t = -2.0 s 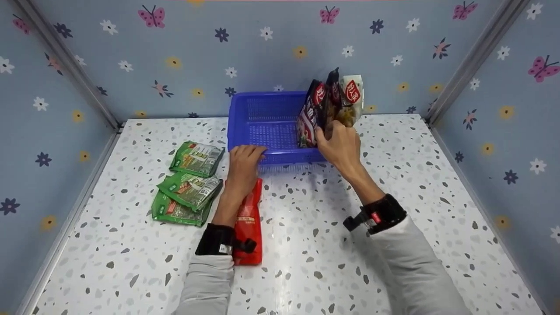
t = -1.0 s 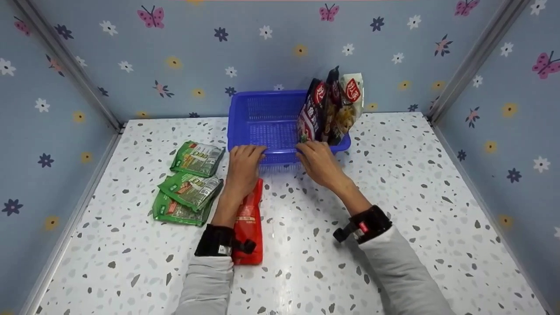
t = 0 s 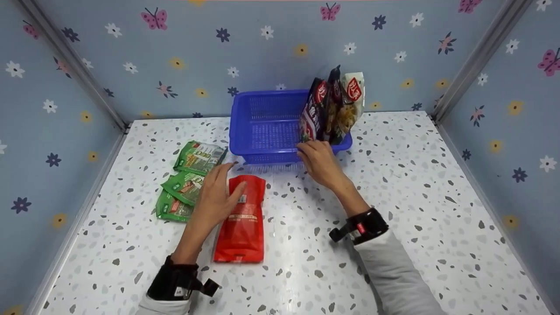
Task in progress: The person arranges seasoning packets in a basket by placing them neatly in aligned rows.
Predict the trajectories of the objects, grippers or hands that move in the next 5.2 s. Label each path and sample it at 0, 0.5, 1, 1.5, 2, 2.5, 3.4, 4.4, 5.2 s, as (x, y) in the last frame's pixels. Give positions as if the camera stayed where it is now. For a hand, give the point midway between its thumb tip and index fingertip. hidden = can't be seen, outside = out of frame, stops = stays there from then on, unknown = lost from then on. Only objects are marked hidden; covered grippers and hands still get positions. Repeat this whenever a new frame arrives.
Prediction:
red seasoning pouch: (242, 219) (243, 218) (245, 218) (246, 218) (259, 202) (283, 176) (285, 176) (292, 188) (293, 187)
left hand: (234, 168) (232, 188) (241, 187) (245, 193) (258, 176) (279, 156) (282, 160) (295, 175) (292, 171)
right hand: (291, 145) (291, 146) (291, 146) (291, 145) (291, 145) (294, 147) (310, 130) (295, 164) (298, 162)

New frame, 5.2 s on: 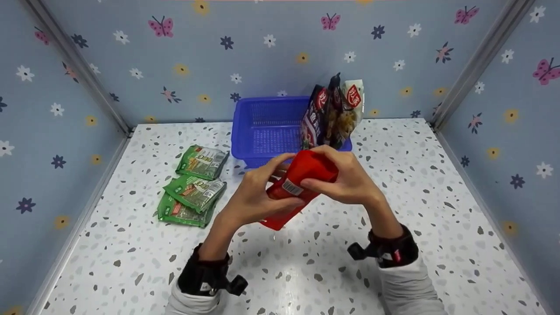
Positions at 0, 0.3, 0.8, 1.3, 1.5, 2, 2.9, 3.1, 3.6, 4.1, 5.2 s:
red seasoning pouch: (293, 189) (295, 181) (293, 155) (287, 148) (285, 148) (281, 149) (284, 175) (286, 178) (289, 180) (288, 178) (309, 152)
left hand: (292, 174) (271, 160) (240, 141) (247, 148) (251, 146) (247, 145) (272, 173) (275, 176) (278, 180) (278, 174) (295, 170)
right hand: (299, 166) (308, 154) (330, 133) (324, 133) (323, 133) (320, 134) (298, 164) (294, 173) (292, 184) (292, 183) (304, 156)

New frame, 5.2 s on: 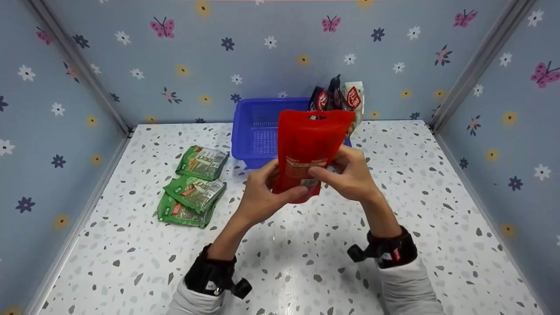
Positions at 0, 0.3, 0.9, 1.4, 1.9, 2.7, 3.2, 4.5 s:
red seasoning pouch: (309, 153) (307, 154) (307, 154) (305, 152) (297, 145) (297, 141) (305, 146) (328, 137)
left hand: (295, 170) (296, 172) (295, 172) (294, 170) (286, 163) (265, 149) (272, 154) (280, 159)
right hand: (305, 157) (304, 157) (303, 157) (301, 155) (307, 142) (303, 146) (315, 141) (341, 125)

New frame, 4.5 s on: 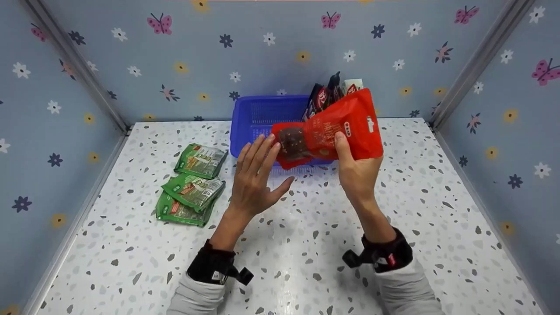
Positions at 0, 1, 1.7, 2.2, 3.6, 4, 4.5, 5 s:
red seasoning pouch: (327, 135) (340, 125) (323, 108) (303, 97) (293, 103) stops
left hand: (279, 158) (259, 150) stops
right hand: (340, 123) (351, 115) (326, 99) (303, 89) (286, 95) (285, 95) (287, 86) (287, 85)

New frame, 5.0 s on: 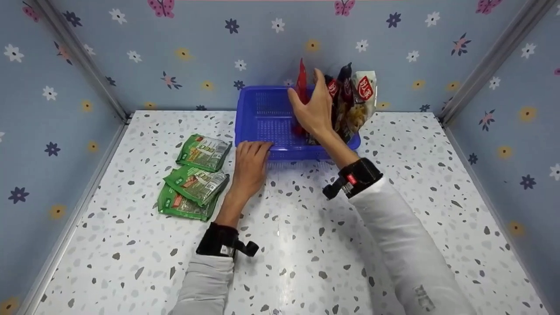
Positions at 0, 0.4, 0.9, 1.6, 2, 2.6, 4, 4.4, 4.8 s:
green seasoning packet: (204, 153) (204, 153) (204, 153) (204, 153) (204, 153) (204, 153) (208, 153) (209, 147) (206, 140)
left hand: (264, 143) (265, 143) (265, 143) (265, 144) (265, 145) (211, 138) (190, 148) (188, 137) (189, 130)
right hand: (296, 76) (293, 112) (297, 141) stops

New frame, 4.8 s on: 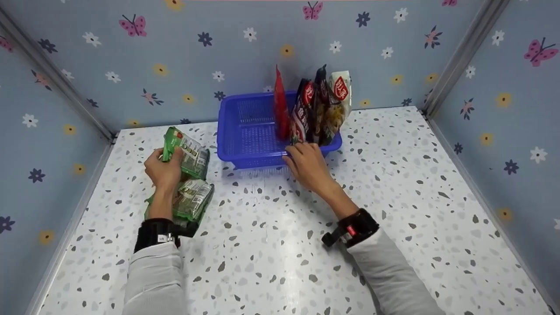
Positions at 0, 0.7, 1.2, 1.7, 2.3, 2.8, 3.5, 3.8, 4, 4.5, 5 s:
green seasoning packet: (187, 153) (191, 137) (243, 156) (265, 166) (266, 170) (270, 174) (288, 161) (290, 159) (291, 159) (290, 159) (285, 155)
left hand: (171, 144) (180, 127) (233, 144) (258, 155) (262, 157) (268, 162) (282, 164) (291, 168) (293, 169) (291, 168) (286, 160)
right hand: (278, 149) (277, 149) (279, 149) (281, 151) (292, 135) (288, 155) (305, 144) (307, 141) (307, 142) (307, 143) (305, 138)

